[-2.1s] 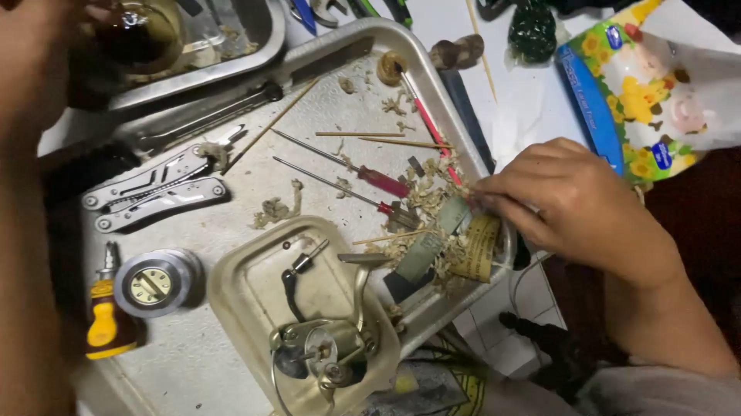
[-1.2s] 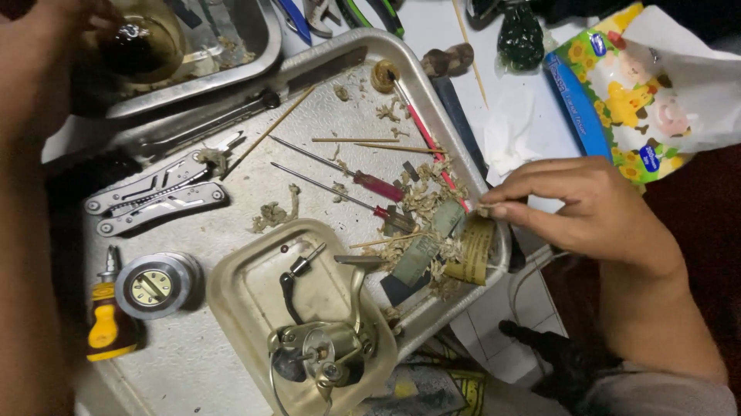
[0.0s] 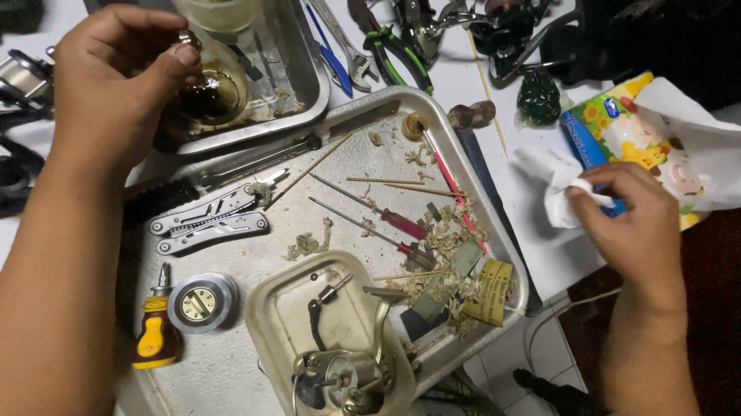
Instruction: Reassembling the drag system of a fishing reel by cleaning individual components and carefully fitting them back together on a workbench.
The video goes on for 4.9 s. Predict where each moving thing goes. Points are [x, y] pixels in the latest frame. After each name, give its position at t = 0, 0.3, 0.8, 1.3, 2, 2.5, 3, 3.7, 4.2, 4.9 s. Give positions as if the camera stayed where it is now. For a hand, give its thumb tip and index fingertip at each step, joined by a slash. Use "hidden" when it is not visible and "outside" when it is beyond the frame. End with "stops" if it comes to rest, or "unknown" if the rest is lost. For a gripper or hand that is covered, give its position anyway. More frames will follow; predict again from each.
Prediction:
small round metal bearing: [189, 40] [196, 30] hidden hidden [247, 54] [259, 38] [237, 45] [226, 50] [219, 54] [257, 75]
crumpled white tissue: [563, 190] [490, 110] [158, 47] [191, 30] [220, 65] [235, 58] [234, 61] [260, 101] [258, 84] [253, 110]
left hand: [194, 48]/[180, 28] [206, 47]/[189, 16] [213, 51]/[217, 38] [231, 80]/[237, 28] [229, 75]/[216, 48] [241, 79]/[214, 65] [227, 52]/[227, 44] [238, 66]/[247, 68] [206, 48]/[230, 54] [252, 72]/[262, 79]
right hand: [573, 193]/[579, 187] [517, 107]/[530, 84] [216, 60]/[193, 25] [235, 32]/[227, 21] [261, 71]/[256, 35] [286, 59]/[280, 20] [278, 73]/[263, 51] [263, 85]/[264, 75] [284, 63]/[276, 36] [254, 93]/[259, 72]

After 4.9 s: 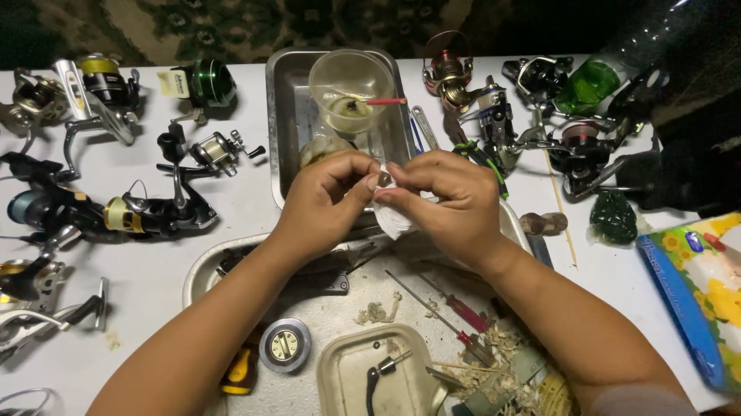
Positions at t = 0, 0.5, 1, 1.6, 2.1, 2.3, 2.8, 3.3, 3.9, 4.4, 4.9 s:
small round metal bearing: [383, 179] [386, 177] [375, 166] [377, 179] [376, 177] [376, 177] [377, 180] [376, 174] [378, 176] [358, 160] [365, 163]
crumpled white tissue: [393, 213] [392, 212] [394, 187] [391, 202] [393, 209] [393, 209] [395, 210] [402, 202] [384, 191] [415, 204] [459, 314]
left hand: [380, 176]/[384, 181] [378, 176]/[382, 178] [366, 168]/[378, 176] [368, 175]/[384, 181] [367, 180]/[384, 179] [367, 183]/[387, 177] [371, 181]/[392, 179] [370, 171]/[386, 175] [367, 170]/[375, 178] [349, 157]/[357, 164] [358, 163]/[360, 167]
right hand: [379, 191]/[387, 178] [379, 192]/[389, 177] [391, 172]/[388, 153] [393, 172]/[388, 167] [379, 186]/[379, 167] [379, 184]/[378, 165] [373, 193]/[376, 166] [382, 191]/[391, 167] [383, 185]/[383, 186] [418, 183]/[417, 172] [435, 243]/[428, 226]

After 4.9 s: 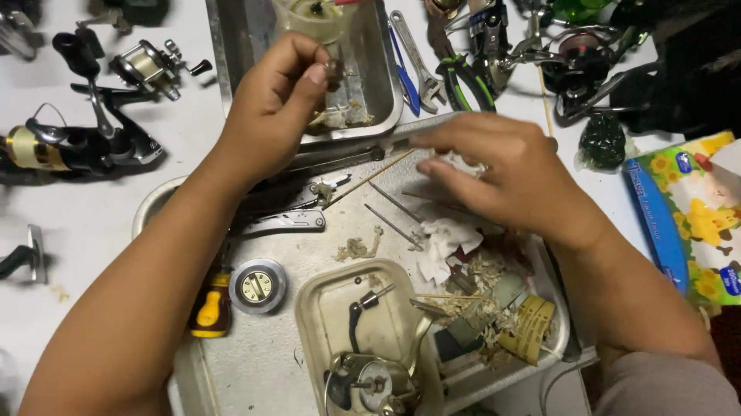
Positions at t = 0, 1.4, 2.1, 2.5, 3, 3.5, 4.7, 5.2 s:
small round metal bearing: [333, 70] [313, 43] [303, 38] [300, 37] [331, 66] [339, 67] [341, 74] [343, 78]
crumpled white tissue: [446, 246] [458, 240] [493, 343] [493, 343] hidden hidden hidden hidden
wooden skewer: hidden [460, 204] [451, 207] [443, 153] [425, 33] [434, 42] [425, 66] [423, 65]
left hand: [324, 69]/[327, 76] [312, 50]/[308, 39] [301, 49]/[298, 27] [301, 55]/[306, 24] [335, 87]/[329, 54] [340, 92]/[329, 62] [341, 94]/[338, 66] [338, 88]/[352, 65]
right hand: [419, 169]/[411, 150] [475, 237]/[468, 231] [473, 216]/[471, 212] [460, 168]/[448, 173] [388, 30]/[385, 10] [396, 49]/[406, 37] [377, 70]/[386, 64] [378, 71]/[386, 60]

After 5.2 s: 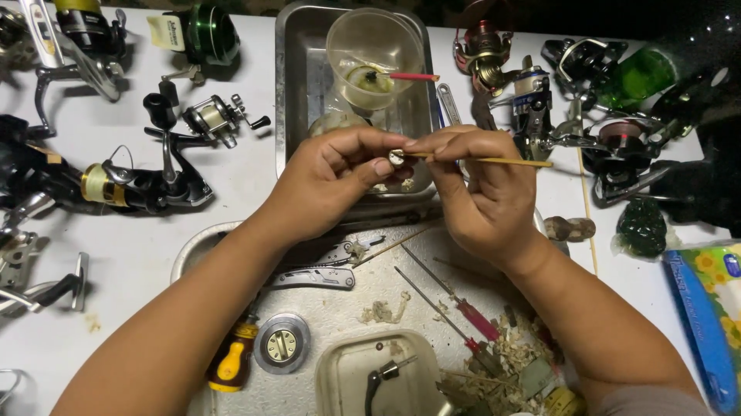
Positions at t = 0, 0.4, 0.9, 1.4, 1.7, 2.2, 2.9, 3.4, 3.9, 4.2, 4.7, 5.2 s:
wooden skewer: [477, 159] [476, 164] [473, 172] [476, 158] [479, 161] [502, 130] [488, 125] [479, 157] [477, 167] [478, 169] [485, 165] [479, 172]
left hand: [391, 166]/[406, 145] [390, 166]/[409, 146] [389, 166]/[408, 146] [391, 170]/[413, 152] [394, 170]/[413, 152] [392, 168]/[402, 141] [393, 173]/[391, 147] [399, 177]/[388, 151] [398, 174]/[388, 153] [399, 174]/[387, 154] [399, 175]/[383, 128] [397, 174]/[385, 117]
right hand: [434, 161]/[444, 155] [436, 166]/[445, 162] [434, 173]/[436, 168] [439, 166]/[445, 159] [447, 167]/[450, 161] [470, 139]/[474, 130] [457, 136]/[462, 122] [437, 162]/[456, 153] [433, 170]/[453, 162] [436, 169]/[455, 163] [441, 167]/[460, 161] [434, 173]/[453, 166]

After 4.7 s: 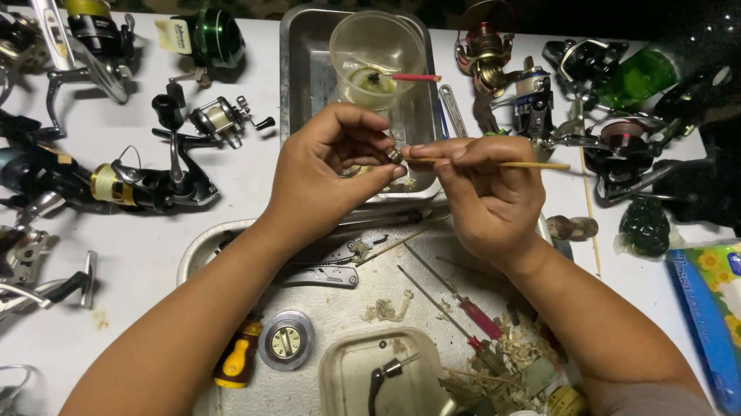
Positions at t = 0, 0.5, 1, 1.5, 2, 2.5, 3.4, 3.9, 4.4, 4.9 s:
wooden skewer: [486, 163] [479, 170] [481, 169] [477, 171] [477, 170] [471, 173] [476, 172] [475, 172] [473, 176] [490, 156]
left hand: [401, 174]/[385, 127] [400, 173]/[387, 117] [399, 175]/[388, 116] [398, 172]/[388, 116] [396, 174]/[388, 115] [391, 169]/[387, 112] [398, 174]/[388, 109] [398, 173]/[387, 110] [397, 176]/[387, 113] [401, 169]/[396, 141]
right hand: [442, 165]/[461, 159] [435, 172]/[454, 164] [437, 170]/[457, 164] [434, 171]/[452, 166] [434, 170]/[453, 163] [431, 174]/[446, 168] [434, 171]/[454, 165] [433, 172]/[449, 166] [431, 175]/[447, 169] [448, 159]/[470, 153]

